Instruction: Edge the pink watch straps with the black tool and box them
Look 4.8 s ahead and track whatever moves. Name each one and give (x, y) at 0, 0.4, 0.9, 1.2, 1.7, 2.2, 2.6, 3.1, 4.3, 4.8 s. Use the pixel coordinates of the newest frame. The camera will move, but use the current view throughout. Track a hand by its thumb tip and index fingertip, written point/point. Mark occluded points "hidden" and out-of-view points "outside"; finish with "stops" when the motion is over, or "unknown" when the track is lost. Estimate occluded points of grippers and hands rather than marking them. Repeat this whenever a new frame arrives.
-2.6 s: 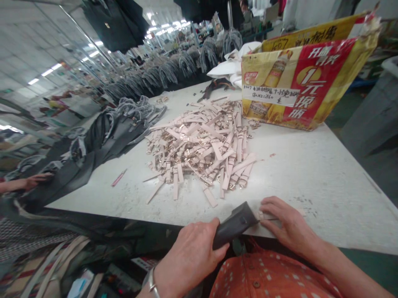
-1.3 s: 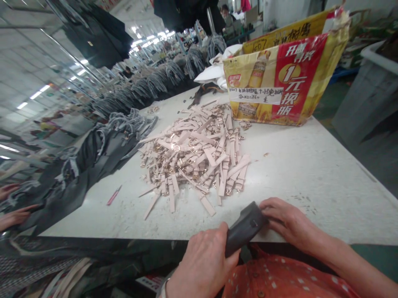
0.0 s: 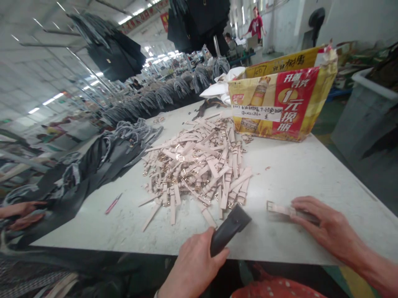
black handheld edging tool: (228, 230) (215, 250) (215, 256) (213, 261) (210, 266) (223, 251) (225, 251) (224, 250) (226, 251) (223, 248)
pink watch strap with gold buckle: (295, 214) (296, 180) (303, 190) stops
pink watch strap with gold buckle: hidden hidden (241, 195) (242, 204) (260, 225) (262, 227) (265, 227) stops
left hand: (224, 250)/(216, 245) (210, 274)/(205, 269) (210, 284)/(207, 281) (211, 289)/(206, 287) (208, 295)/(202, 294) (218, 274)/(212, 269) (215, 270)/(211, 269) (216, 270)/(212, 273) (218, 271)/(215, 271) (215, 267)/(211, 267)
right hand: (296, 219)/(292, 211) (296, 180)/(298, 177) (244, 198)/(240, 197) (242, 207)/(242, 205) (252, 230)/(248, 229) (251, 233)/(247, 230) (252, 234)/(246, 231) (254, 233)/(250, 232) (246, 215)/(244, 214) (256, 231)/(252, 228)

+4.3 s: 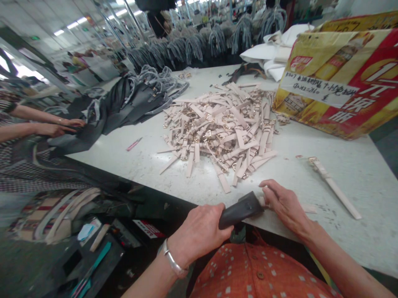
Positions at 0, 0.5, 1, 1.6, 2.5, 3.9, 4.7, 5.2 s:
black handheld edging tool: (238, 212) (235, 209) (232, 209) (238, 213) (244, 208) (232, 214) (236, 218) (244, 224)
pink watch strap with gold buckle: (283, 205) (282, 205) (285, 206) (294, 207) (301, 207) (290, 211) (298, 213) (298, 214)
left hand: (229, 224)/(223, 223) (226, 220)/(220, 219) (224, 220)/(218, 218) (230, 225)/(223, 222) (236, 221)/(229, 219) (229, 231)/(222, 220) (227, 231)/(224, 229) (228, 237)/(226, 232)
right hand: (265, 190)/(261, 189) (270, 206)/(265, 203) (270, 205)/(265, 202) (272, 209)/(264, 200) (275, 209)/(269, 186) (271, 206)/(270, 206) (276, 216)/(270, 210) (277, 217)/(270, 210)

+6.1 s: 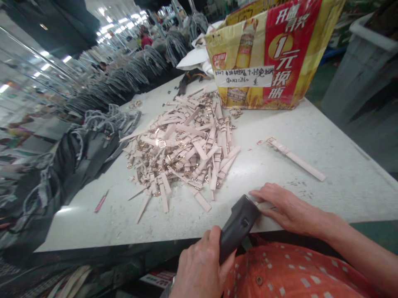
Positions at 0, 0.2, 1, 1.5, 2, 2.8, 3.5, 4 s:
black handheld edging tool: (236, 228) (237, 226) (230, 216) (220, 228) (210, 239) (212, 238) (216, 233) (217, 231)
pink watch strap with gold buckle: (270, 205) (270, 206) (269, 205) (291, 160) (294, 173) stops
pink watch strap with gold buckle: hidden hidden hidden hidden (223, 174) (253, 200) stops
left hand: (224, 249)/(221, 247) (228, 242)/(224, 242) (223, 232)/(220, 232) unknown
right hand: (264, 211)/(251, 200) (266, 211)/(251, 192) (258, 211)/(255, 207) (286, 156)/(290, 147) (227, 173)/(223, 175) (244, 208)/(240, 209) (246, 209)/(240, 209) (243, 211)/(249, 214)

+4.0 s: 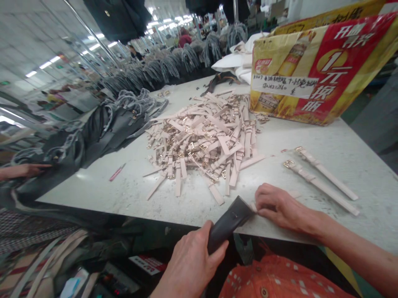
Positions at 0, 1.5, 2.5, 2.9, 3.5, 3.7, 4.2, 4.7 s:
black handheld edging tool: (228, 224) (233, 218) (223, 215) (242, 221) (230, 216) (241, 223) (222, 211) (233, 205)
left hand: (221, 243)/(215, 239) (227, 236)/(220, 235) (218, 231)/(211, 234) (226, 242)/(225, 236) (220, 232)/(215, 233) (225, 243)/(224, 238) (217, 226)/(209, 228) (227, 220)/(220, 219)
right hand: (258, 212)/(264, 216) (264, 201)/(252, 194) (271, 206)/(263, 205) (270, 206)/(260, 203) (271, 202)/(258, 184) (271, 201)/(258, 184) (273, 203)/(259, 190) (269, 207)/(263, 203)

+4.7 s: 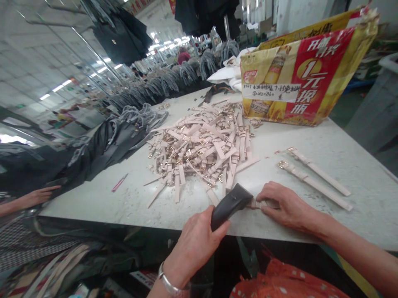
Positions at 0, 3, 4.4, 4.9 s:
black handheld edging tool: (229, 208) (224, 240) (228, 231) (225, 229)
pink watch strap with gold buckle: (272, 204) (324, 172) stops
pink watch strap with gold buckle: hidden (273, 203) (272, 212) (269, 209)
left hand: (223, 222)/(217, 223) (221, 264)/(218, 262) (222, 249)/(217, 248) (219, 249)/(214, 246)
right hand: (265, 208)/(259, 205) (276, 206)/(266, 204) (261, 215)/(258, 219) (255, 207)/(259, 214)

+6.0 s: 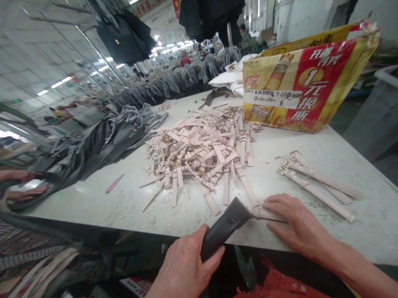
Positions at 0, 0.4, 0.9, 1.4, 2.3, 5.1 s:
black handheld edging tool: (224, 228) (244, 222) (249, 224) (218, 229) (219, 227) (225, 250)
pink watch strap with gold buckle: (279, 216) (276, 214) (277, 214) (277, 222) (276, 222) (319, 160)
pink watch strap with gold buckle: (246, 185) (246, 185) (246, 185) (246, 185) (246, 185) (271, 213)
left hand: (217, 248)/(210, 252) (235, 238)/(229, 236) (239, 245)/(232, 242) (214, 249)/(206, 249) (214, 248)/(206, 248) (220, 277)/(216, 275)
right hand: (272, 222)/(262, 210) (268, 218)/(263, 219) (273, 219)/(267, 218) (271, 217)/(269, 224) (268, 217)/(262, 217) (273, 213)/(260, 209)

